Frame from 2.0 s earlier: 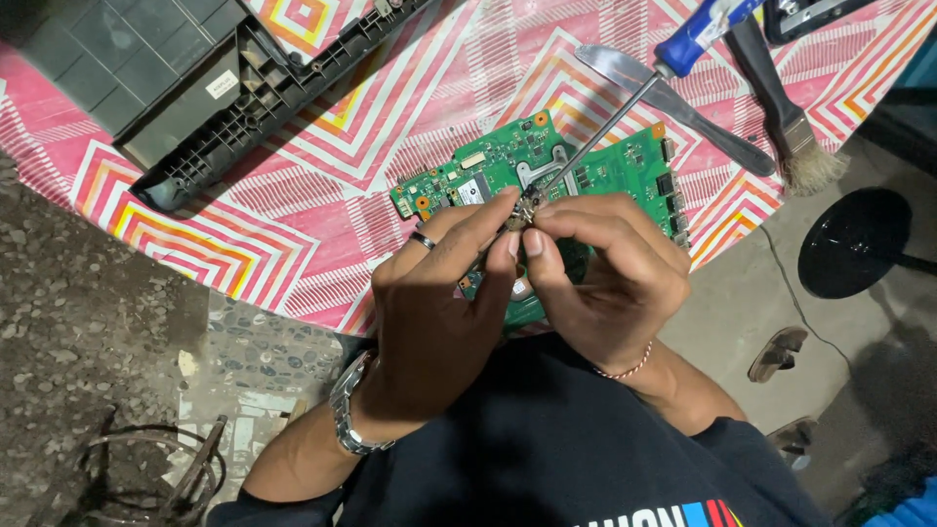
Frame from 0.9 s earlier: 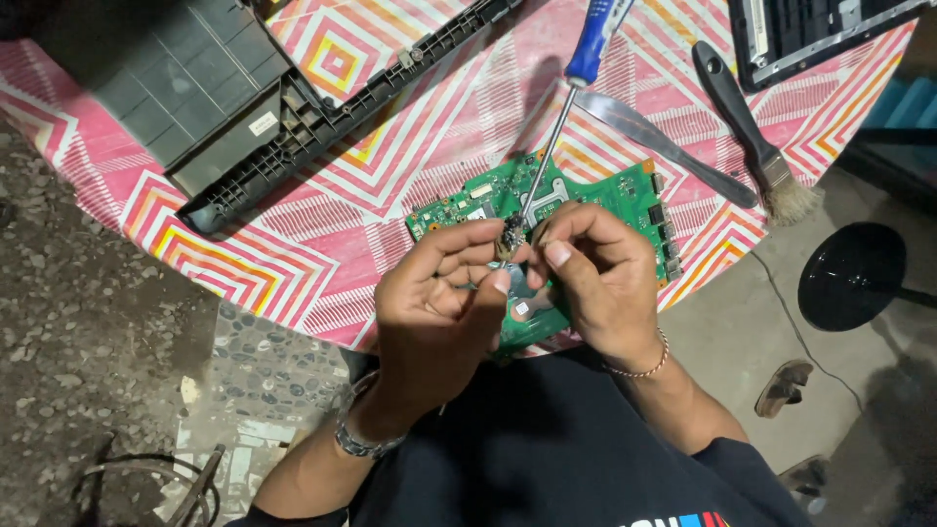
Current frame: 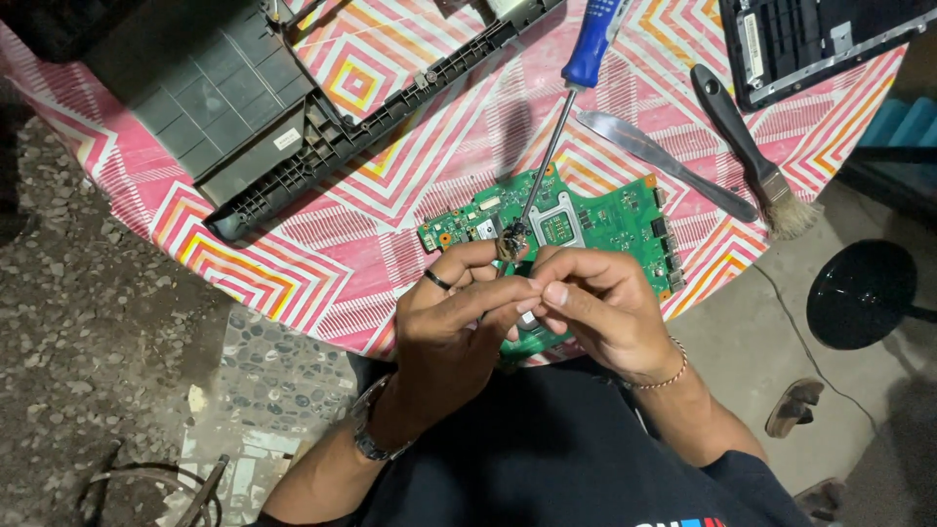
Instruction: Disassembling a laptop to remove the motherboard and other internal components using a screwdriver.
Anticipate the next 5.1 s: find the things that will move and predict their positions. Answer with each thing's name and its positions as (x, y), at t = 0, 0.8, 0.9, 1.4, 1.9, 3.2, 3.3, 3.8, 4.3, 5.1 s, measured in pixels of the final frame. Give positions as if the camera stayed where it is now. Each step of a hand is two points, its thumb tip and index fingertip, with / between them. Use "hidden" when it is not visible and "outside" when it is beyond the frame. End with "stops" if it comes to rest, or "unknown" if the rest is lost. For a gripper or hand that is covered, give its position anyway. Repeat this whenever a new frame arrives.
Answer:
long screwdriver with blue and white handle: (534, 190) (723, 221) (726, 232) (701, 248) (688, 267) stops
left hand: (518, 294)/(532, 288) (428, 268)/(434, 264) (427, 255)/(430, 251) (432, 244)/(436, 237) (446, 236)/(450, 231) (469, 227)/(470, 219) (467, 226)/(472, 216) (470, 227)/(473, 219) stops
right hand: (549, 288)/(535, 292) (903, 185)/(878, 155) (915, 217)/(896, 174) (892, 248)/(871, 197) (879, 276)/(847, 235) (878, 296)/(839, 263) (875, 295)/(829, 266) (882, 291)/(816, 274) (875, 313)/(792, 295) (877, 317)/(795, 289)

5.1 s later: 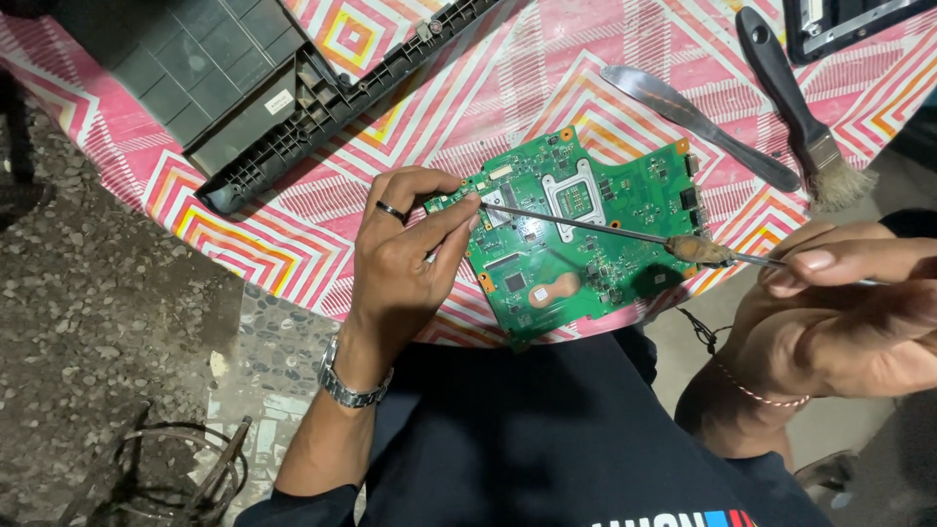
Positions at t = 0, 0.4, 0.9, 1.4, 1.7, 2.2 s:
long screwdriver with blue and white handle: (709, 252) (691, 222) (724, 155) (725, 148) (691, 166) (599, 231)
right hand: (935, 311)/(837, 275) outside/(849, 225) (897, 174)/(865, 119) (906, 129)/(859, 106) (933, 102)/(844, 132) (896, 257)/outside

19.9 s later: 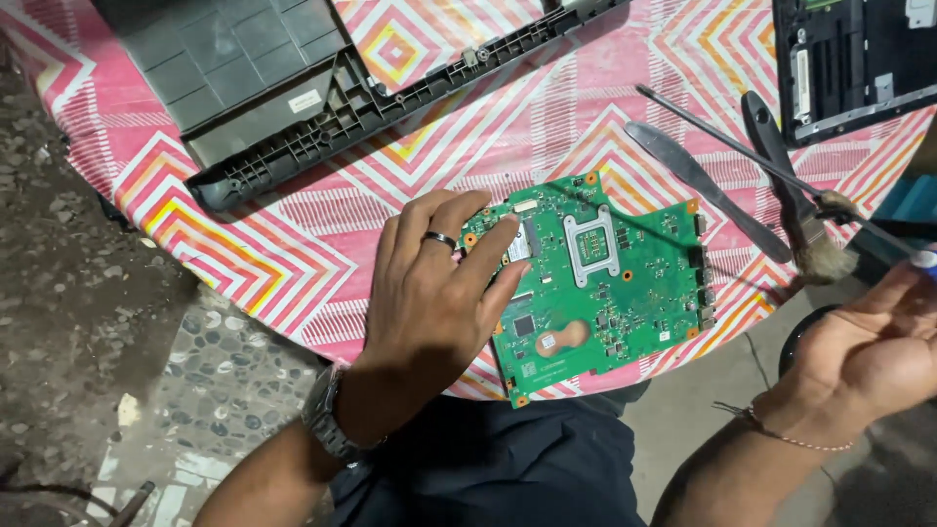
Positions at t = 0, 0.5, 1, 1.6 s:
long screwdriver with blue and white handle: (834, 206) (695, 201) (676, 196) (676, 192)
left hand: (524, 262)/(513, 224) (544, 247)/(516, 217) (536, 254)/(519, 221) (536, 251)/(522, 224)
right hand: outside (876, 264)/(851, 241) (873, 260)/(857, 245) (880, 260)/(862, 240)

